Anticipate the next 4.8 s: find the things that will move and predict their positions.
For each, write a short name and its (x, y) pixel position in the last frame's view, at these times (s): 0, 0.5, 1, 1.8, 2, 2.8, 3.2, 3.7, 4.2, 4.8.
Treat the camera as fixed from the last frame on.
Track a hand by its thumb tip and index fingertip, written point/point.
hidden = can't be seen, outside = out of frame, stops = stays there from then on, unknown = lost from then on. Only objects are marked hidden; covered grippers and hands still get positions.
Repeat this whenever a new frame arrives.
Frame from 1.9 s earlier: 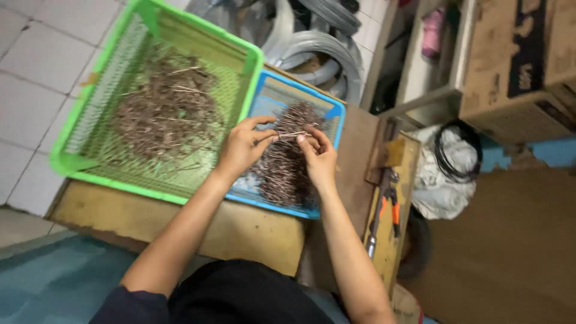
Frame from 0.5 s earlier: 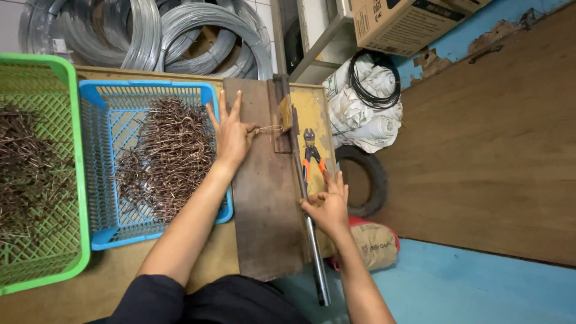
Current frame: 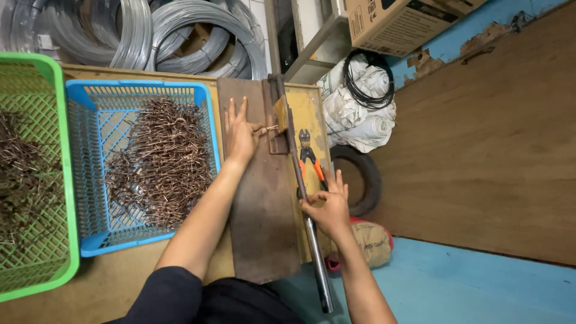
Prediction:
long metal lever of the bending press: (302, 193) (295, 193) (295, 193) (296, 189) (294, 186) (291, 172) (291, 176) (292, 178) (292, 184) (305, 177)
left hand: (267, 133)/(267, 129) (275, 127)/(275, 126) (275, 128)/(276, 127) (274, 127)/(275, 131) (276, 126)/(278, 127) (270, 120)/(278, 122) (272, 125)/(274, 129) (275, 118)/(272, 85) (276, 124)/(277, 120) (276, 135)/(278, 132)
right hand: (302, 204)/(307, 204) (294, 204)/(300, 204) (289, 198)/(296, 196) (299, 178)/(283, 213) (297, 178)/(284, 212) (294, 174)/(283, 207) (293, 175)/(283, 210) (294, 176)/(284, 211) (287, 191)/(298, 195) (303, 184)/(310, 184)

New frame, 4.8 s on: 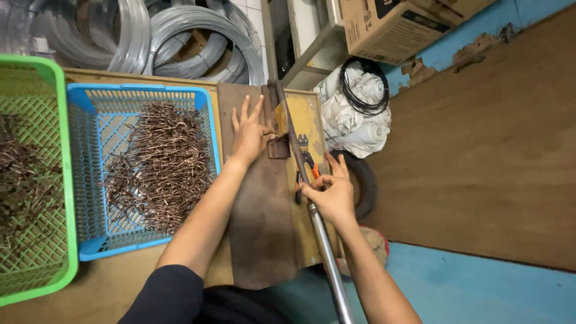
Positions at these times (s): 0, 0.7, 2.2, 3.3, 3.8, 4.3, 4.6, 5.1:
long metal lever of the bending press: (304, 180) (297, 192) (291, 191) stops
copper wire hook piece: (278, 136) (270, 155) (159, 176) hidden hidden hidden hidden hidden
copper wire hook piece: hidden hidden hidden hidden outside (77, 176) (179, 162) (255, 157)
left hand: (275, 138)/(277, 135) (260, 156)/(260, 152) (145, 176)/(150, 174) outside outside (50, 193)/(52, 188) (155, 171)/(158, 167) (240, 160)/(240, 156)
right hand: (302, 187)/(309, 187) (293, 194)/(301, 196) (166, 180)/(168, 175) outside outside (99, 167)/(109, 154) (195, 159)/(197, 154) (274, 156)/(279, 152)

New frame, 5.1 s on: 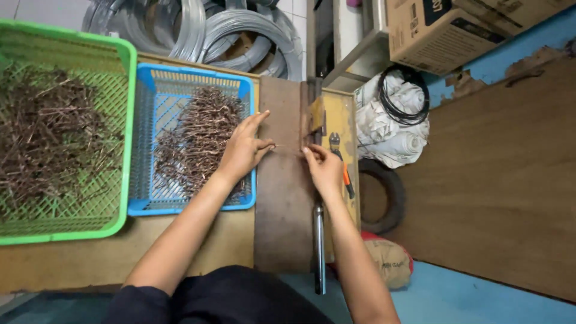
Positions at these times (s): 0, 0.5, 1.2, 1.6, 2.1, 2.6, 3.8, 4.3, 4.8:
long metal lever of the bending press: (318, 187) (316, 189) (329, 190) (325, 190) (322, 191) (320, 192) (320, 182) stops
copper wire hook piece: (287, 148) (296, 130) (305, 131) (311, 130) (311, 131) (313, 131) hidden hidden hidden
left hand: (273, 148)/(274, 144) (287, 128)/(286, 125) (301, 132)/(299, 128) (309, 129)/(309, 128) (308, 131)/(310, 126) (310, 130)/(308, 131) (308, 124)/(309, 132) (306, 122)/(314, 116) (308, 123)/(312, 115)
right hand: (305, 149)/(310, 146) (313, 202)/(321, 206) (328, 199)/(334, 202) (323, 199)/(327, 203) (318, 199)/(323, 204) (321, 187)/(309, 187) (324, 173)/(308, 203) (322, 177)/(304, 204) (319, 179)/(310, 197)

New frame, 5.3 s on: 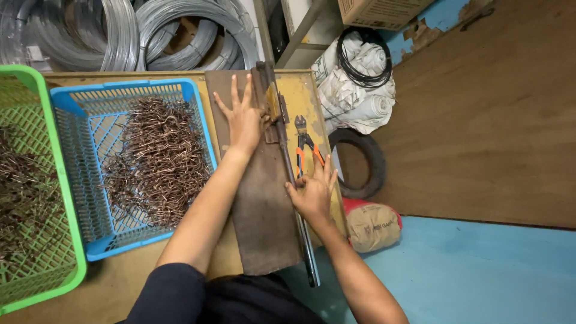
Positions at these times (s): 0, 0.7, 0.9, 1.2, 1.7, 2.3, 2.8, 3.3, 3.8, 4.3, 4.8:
long metal lever of the bending press: (292, 177) (309, 167) (299, 175) (290, 177) stops
copper wire hook piece: (272, 121) (276, 137) (263, 138) (258, 141) (221, 212) (167, 173) hidden hidden hidden hidden hidden
copper wire hook piece: hidden hidden hidden hidden hidden hidden hidden hidden hidden (20, 191) (176, 151)
left hand: (265, 116)/(266, 117) (272, 141)/(271, 138) (256, 143)/(253, 139) (249, 146)/(247, 141) (209, 214)/(208, 210) (155, 180)/(154, 176) (143, 179)/(147, 175) outside outside outside (159, 158)/(160, 154)
right hand: (288, 185)/(297, 185) (304, 172)/(314, 173) (295, 181)/(303, 183) (286, 186)/(294, 187) (232, 211)/(225, 206) (181, 175)/(177, 170) (187, 181)/(177, 170) (16, 235)/(10, 228) outside (35, 174)/(49, 168) (209, 146)/(217, 138)

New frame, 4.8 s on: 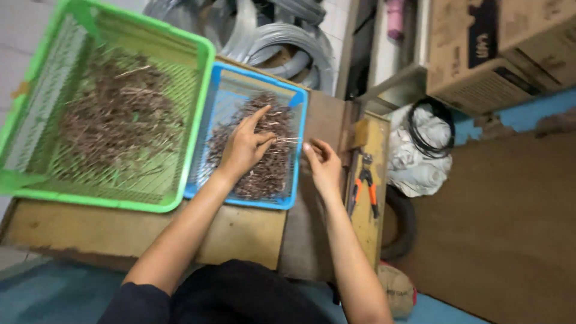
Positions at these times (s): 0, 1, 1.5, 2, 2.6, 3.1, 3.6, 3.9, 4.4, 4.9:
long metal lever of the bending press: (347, 198) (367, 204) (368, 207) (354, 206) (360, 204) (358, 199) (356, 196) (356, 197) (353, 199) (361, 201)
copper wire hook piece: (288, 140) (342, 140) (354, 148) (355, 147) (356, 148) hidden hidden hidden hidden (355, 147)
left hand: (273, 140)/(275, 137) (334, 139)/(332, 138) (348, 149)/(351, 143) (349, 146)/(351, 145) (353, 147)/(353, 145) (351, 140)/(354, 139) (353, 140)/(356, 140) (353, 136)/(358, 136) (355, 138)/(355, 132) (353, 140)/(354, 143)
right hand: (305, 146)/(311, 143) (366, 216)/(370, 218) (366, 217)/(371, 218) (348, 217)/(354, 219) (367, 189)/(349, 215) (360, 184)/(340, 211) (359, 188)/(340, 213) (357, 190)/(340, 214) (353, 196)/(351, 206) (359, 199)/(366, 204)

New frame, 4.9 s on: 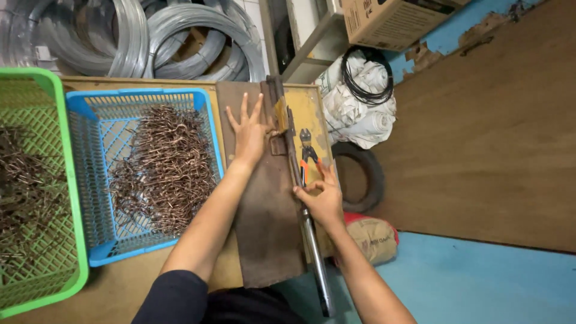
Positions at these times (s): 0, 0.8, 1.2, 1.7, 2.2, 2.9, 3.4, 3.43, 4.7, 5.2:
copper wire hook piece: (277, 133) (263, 154) (221, 190) (179, 213) hidden hidden hidden hidden hidden hidden
copper wire hook piece: hidden hidden hidden hidden hidden hidden outside outside (222, 141) (261, 131)
left hand: (273, 127)/(275, 129) (253, 159)/(251, 156) (210, 196)/(207, 191) (169, 216)/(168, 211) (160, 219)/(156, 204) outside outside outside (208, 143)/(205, 145) (252, 133)/(250, 134)
right hand: (296, 190)/(305, 191) (292, 193)/(300, 195) (259, 190)/(260, 170) (193, 213)/(187, 210) (194, 211)/(190, 206) outside/(1, 242) outside outside (248, 154)/(267, 133) (289, 192)/(299, 192)

